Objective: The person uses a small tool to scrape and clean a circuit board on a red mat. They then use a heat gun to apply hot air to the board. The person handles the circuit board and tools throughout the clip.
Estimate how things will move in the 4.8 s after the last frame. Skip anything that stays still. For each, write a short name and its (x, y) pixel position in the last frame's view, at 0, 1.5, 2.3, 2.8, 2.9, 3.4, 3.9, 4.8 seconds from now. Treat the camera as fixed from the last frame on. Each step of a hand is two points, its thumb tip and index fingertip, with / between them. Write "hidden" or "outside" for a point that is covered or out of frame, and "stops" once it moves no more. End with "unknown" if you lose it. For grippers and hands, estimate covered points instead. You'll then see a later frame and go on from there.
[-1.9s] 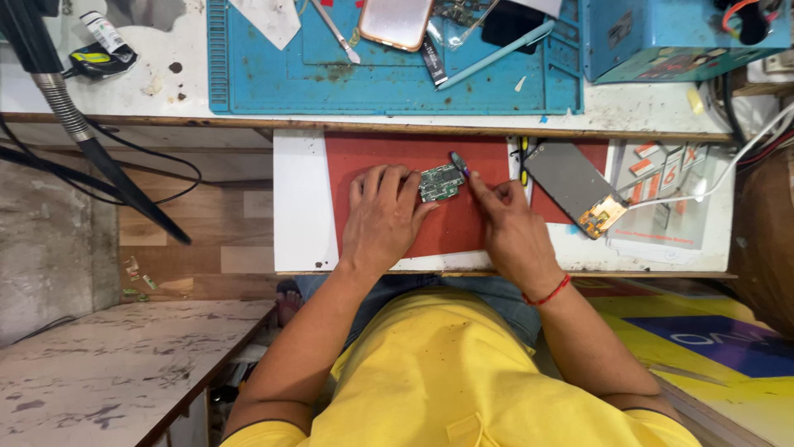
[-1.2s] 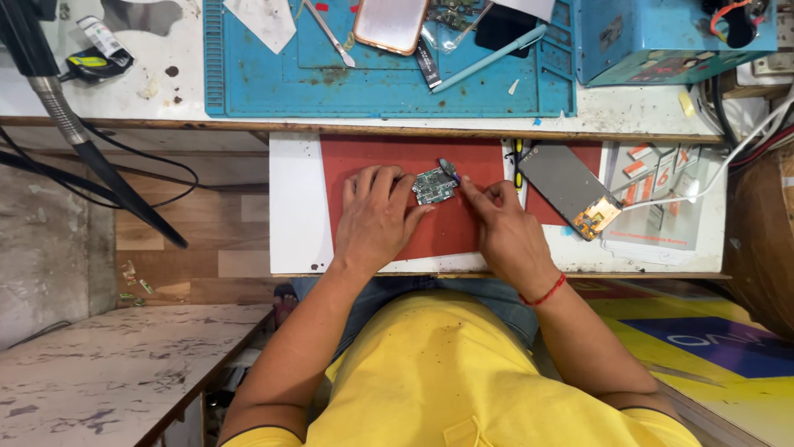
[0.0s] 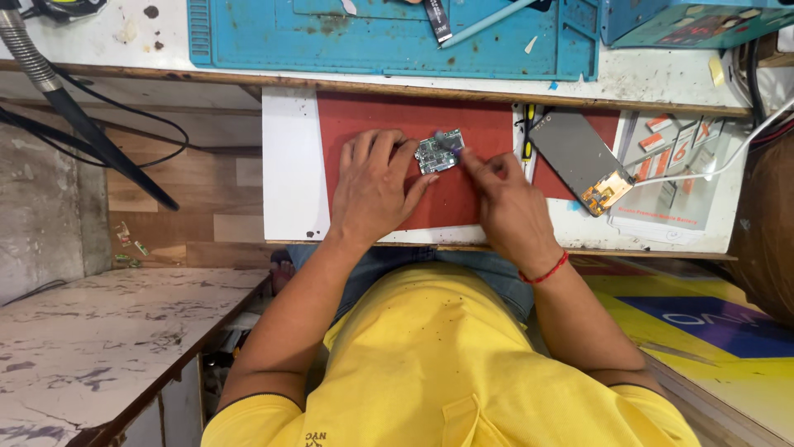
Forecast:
purple and teal toothbrush: (457, 150) (441, 167) (461, 138) (453, 154) (444, 162) (460, 142) (458, 140) (444, 163)
right hand: (486, 192)/(464, 154) (478, 201)/(452, 167) (486, 182)/(468, 142) (488, 191)/(459, 155) (485, 201)/(453, 164) (493, 192)/(466, 147) (489, 186)/(468, 143) (486, 202)/(453, 163)

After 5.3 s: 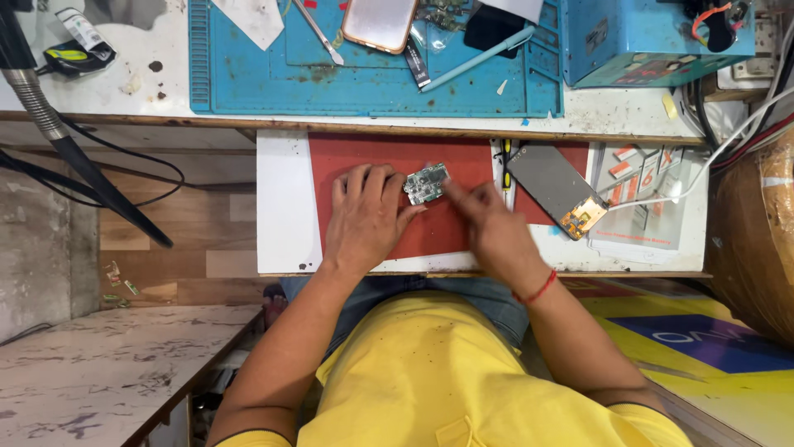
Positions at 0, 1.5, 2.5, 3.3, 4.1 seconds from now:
purple and teal toothbrush: (440, 181) (446, 187) (451, 195) (451, 168) (429, 193)
right hand: (475, 220)/(446, 184) (478, 223)/(453, 189) (472, 231)/(457, 194) (483, 211)/(461, 177) (471, 224)/(437, 191)

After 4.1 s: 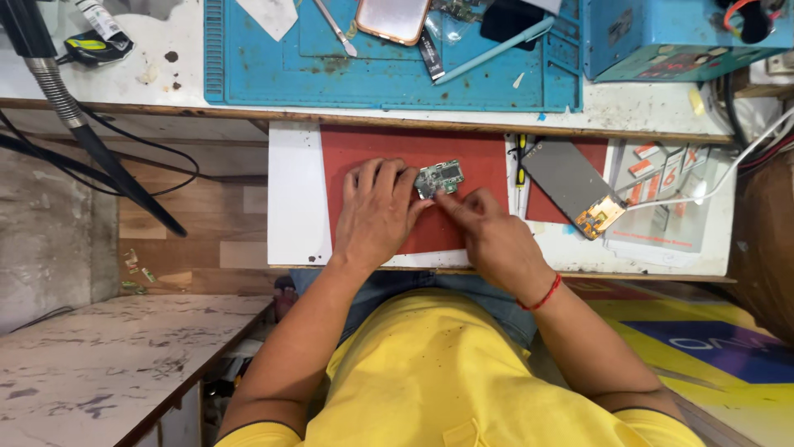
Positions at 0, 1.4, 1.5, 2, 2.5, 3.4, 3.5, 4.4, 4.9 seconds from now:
small green circuit board: (439, 179) (432, 196) (435, 192) stops
purple and teal toothbrush: (433, 191) (448, 183) (431, 205) (431, 202) (436, 203) (446, 184) (441, 191) (432, 203) (431, 204)

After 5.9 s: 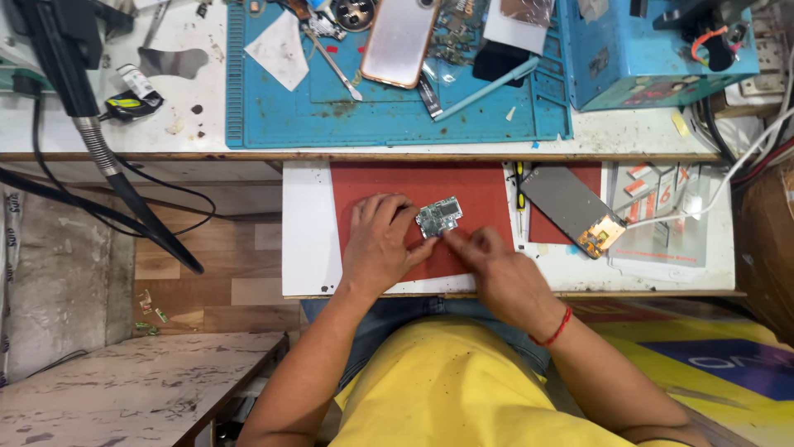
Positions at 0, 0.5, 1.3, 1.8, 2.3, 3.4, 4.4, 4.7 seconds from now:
purple and teal toothbrush: (439, 230) (435, 233) (447, 229) (485, 253) (467, 291) (454, 207) (447, 228) (433, 239)
right hand: (485, 263)/(450, 228) (472, 262)/(443, 228) (466, 252)/(450, 220) (493, 241)/(471, 215) (480, 281)/(443, 268) (481, 254)/(456, 225) (477, 260)/(452, 230) (478, 265)/(450, 234)

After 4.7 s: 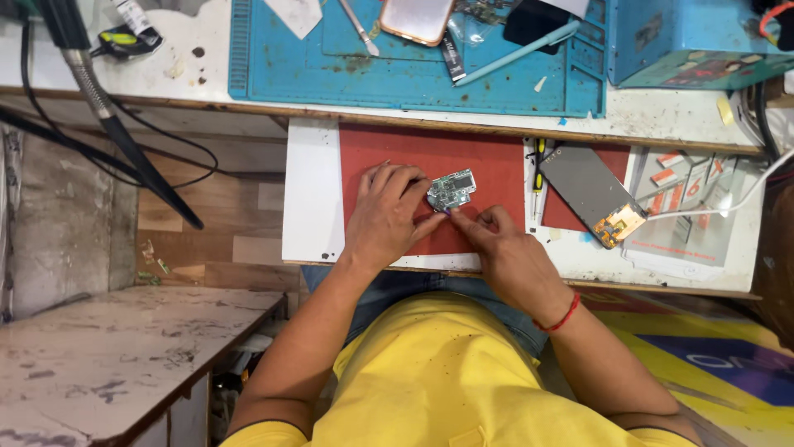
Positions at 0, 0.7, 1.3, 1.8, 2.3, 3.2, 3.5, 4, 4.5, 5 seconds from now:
purple and teal toothbrush: (445, 209) (445, 203) (481, 173) (470, 179) (464, 198) (466, 190) (474, 175) stops
right hand: (491, 238)/(464, 204) (490, 231)/(457, 194) (506, 230)/(479, 186) (501, 239)/(473, 194) (492, 242)/(471, 199) (499, 223)/(473, 184) stops

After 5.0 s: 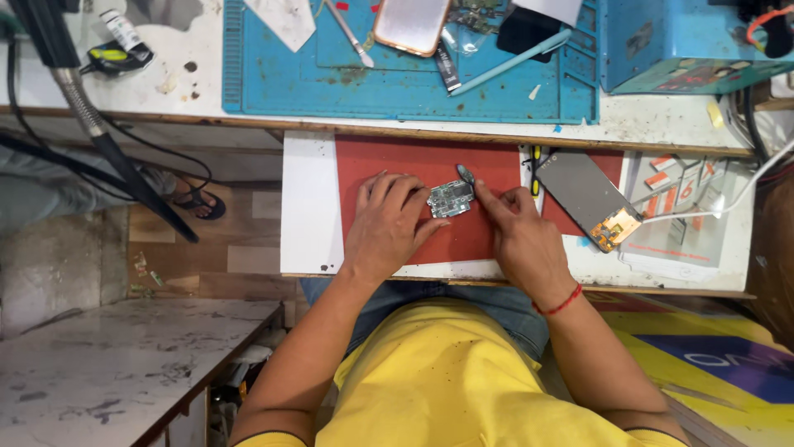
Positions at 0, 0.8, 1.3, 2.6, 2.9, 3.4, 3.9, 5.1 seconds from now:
purple and teal toothbrush: (471, 181) (452, 215) (451, 213) (444, 217) (451, 204) (464, 187) (462, 188) (469, 183)

